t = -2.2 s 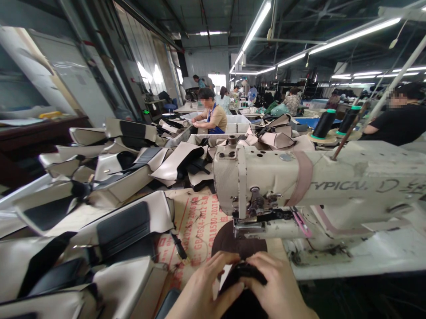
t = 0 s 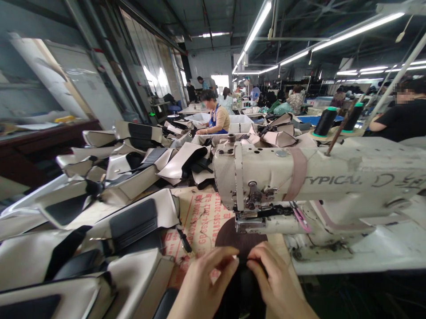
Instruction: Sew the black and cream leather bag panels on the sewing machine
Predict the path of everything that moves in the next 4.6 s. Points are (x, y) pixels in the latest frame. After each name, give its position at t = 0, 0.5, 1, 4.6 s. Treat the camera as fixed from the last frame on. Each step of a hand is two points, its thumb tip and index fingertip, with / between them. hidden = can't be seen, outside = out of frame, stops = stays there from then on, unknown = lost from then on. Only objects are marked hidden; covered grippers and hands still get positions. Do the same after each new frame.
black and cream leather bag with gold buckle: (241, 292) (245, 293) (245, 294) (179, 232)
left hand: (238, 259)/(241, 255) (231, 268)/(245, 265) (233, 270)/(240, 252) unknown
right hand: (253, 262)/(251, 267) (252, 265)/(249, 263) (255, 257)/(250, 261) (238, 225)/(231, 232)

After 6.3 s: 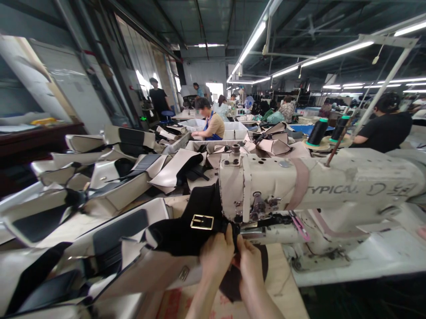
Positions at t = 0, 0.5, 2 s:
right hand: (238, 234)/(234, 248) (238, 233)/(235, 249) (367, 253)/(370, 233)

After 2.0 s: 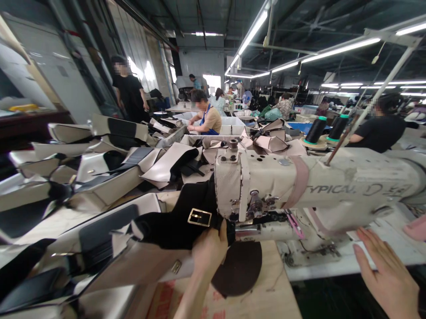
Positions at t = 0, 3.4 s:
black and cream leather bag with gold buckle: (170, 244) (134, 253)
left hand: (223, 223)/(219, 240) (147, 270)/(168, 242)

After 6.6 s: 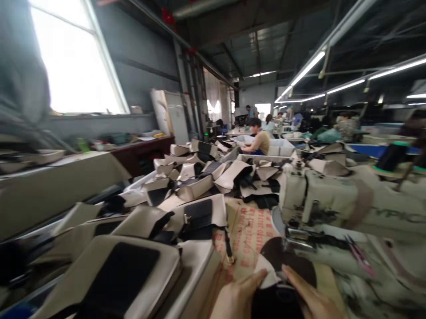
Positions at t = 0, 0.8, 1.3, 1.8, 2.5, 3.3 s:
black and cream leather bag: (276, 297) (292, 283) (297, 287) (299, 292) (295, 290) (296, 301)
left hand: (254, 294)/(271, 273) (280, 270)/(298, 271) (276, 275)/(294, 268) (275, 275)/(290, 268) (293, 264)/(282, 277) (279, 285)/(286, 268)

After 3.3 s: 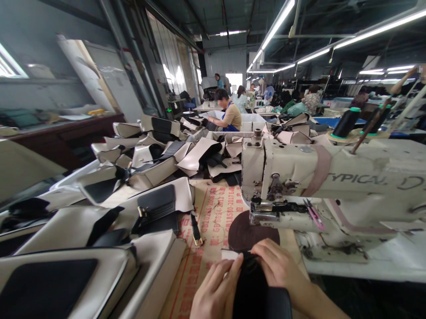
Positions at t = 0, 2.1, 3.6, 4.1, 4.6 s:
black and cream leather bag: (252, 291) (226, 235) (211, 241) (212, 238) (210, 242)
left hand: (235, 279)/(243, 258) (243, 202)/(246, 206) (255, 210)/(240, 206) (247, 207)/(242, 208) (247, 206)/(243, 208)
right hand: (260, 259)/(252, 262) (251, 215)/(244, 221) (250, 219)/(244, 222) (251, 215)/(245, 221) (251, 214)/(246, 219)

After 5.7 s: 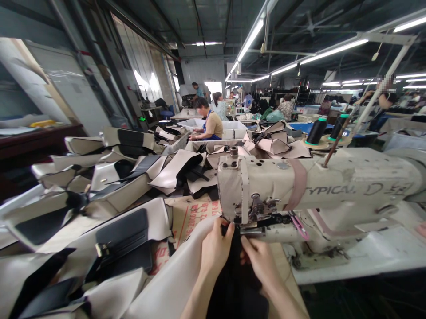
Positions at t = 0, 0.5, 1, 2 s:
right hand: (246, 238)/(244, 252) (365, 243)/(364, 224) (357, 256)/(359, 239) (361, 244)/(365, 226)

